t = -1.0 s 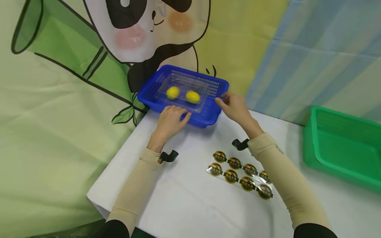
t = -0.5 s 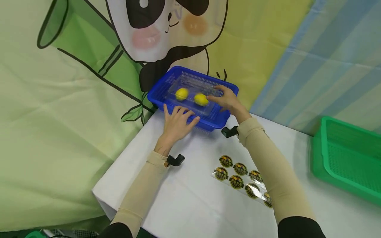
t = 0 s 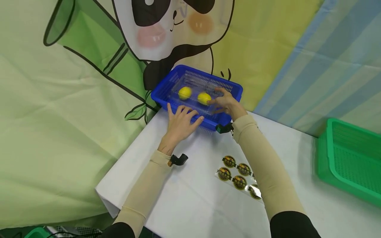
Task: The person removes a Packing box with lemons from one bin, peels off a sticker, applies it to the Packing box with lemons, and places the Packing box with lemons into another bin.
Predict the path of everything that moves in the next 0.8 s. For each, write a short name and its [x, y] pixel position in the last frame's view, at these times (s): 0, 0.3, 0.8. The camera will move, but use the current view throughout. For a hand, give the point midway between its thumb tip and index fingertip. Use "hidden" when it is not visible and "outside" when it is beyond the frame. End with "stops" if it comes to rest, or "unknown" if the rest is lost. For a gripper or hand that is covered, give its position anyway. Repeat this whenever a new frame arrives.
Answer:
clear plastic box with two lemons: [194, 95] [195, 94] [202, 88]
right hand: [210, 95] [210, 94] [220, 88]

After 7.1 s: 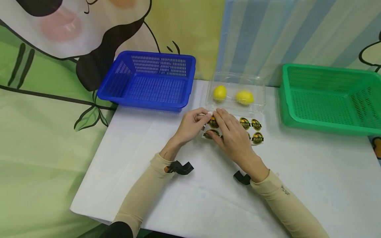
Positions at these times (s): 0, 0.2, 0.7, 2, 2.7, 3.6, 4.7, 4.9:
sheet of round stickers: [233, 130] [234, 130] [235, 131] [236, 130] [236, 130] [230, 139] [225, 151] [225, 152]
round black and gold sticker: [214, 122] [214, 123] [214, 125] [215, 124] [214, 122] [226, 116] [240, 107] [241, 108]
left hand: [211, 117] [212, 118] [212, 121] [210, 121] [208, 121] [199, 126] [195, 134] [194, 137]
right hand: [210, 124] [211, 123] [211, 125] [213, 127] [214, 126] [230, 117] [244, 111] [245, 111]

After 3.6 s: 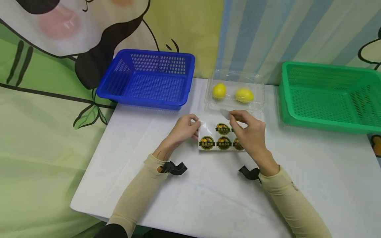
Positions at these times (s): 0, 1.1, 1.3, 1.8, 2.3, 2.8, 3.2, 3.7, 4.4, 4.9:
sheet of round stickers: [230, 137] [224, 149] stops
round black and gold sticker: [225, 114] [240, 105] [240, 106] [240, 104] [234, 100] [235, 97] [240, 84] [238, 85] [236, 88] [236, 88]
left hand: [199, 125] [194, 133] [193, 135] [208, 119] [230, 104] [228, 98] [233, 86] [229, 86] stops
right hand: [229, 115] [243, 109] [244, 109] [243, 108] [235, 105] [243, 95] [245, 84] [243, 85] [240, 88] [239, 89]

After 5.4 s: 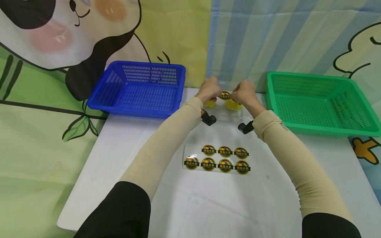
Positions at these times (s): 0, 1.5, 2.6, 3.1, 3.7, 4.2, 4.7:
clear plastic box with two lemons: [225, 101] [225, 101] [226, 98] [248, 83] [313, 81] [336, 95] hidden
round black and gold sticker: [225, 95] [225, 94] [225, 91] [250, 73] [315, 73] [336, 87] hidden
left hand: [217, 92] [202, 99] [203, 100] [222, 80] [285, 74] [311, 89] unknown
right hand: [231, 97] [249, 102] [248, 104] [277, 87] [349, 84] [367, 95] unknown

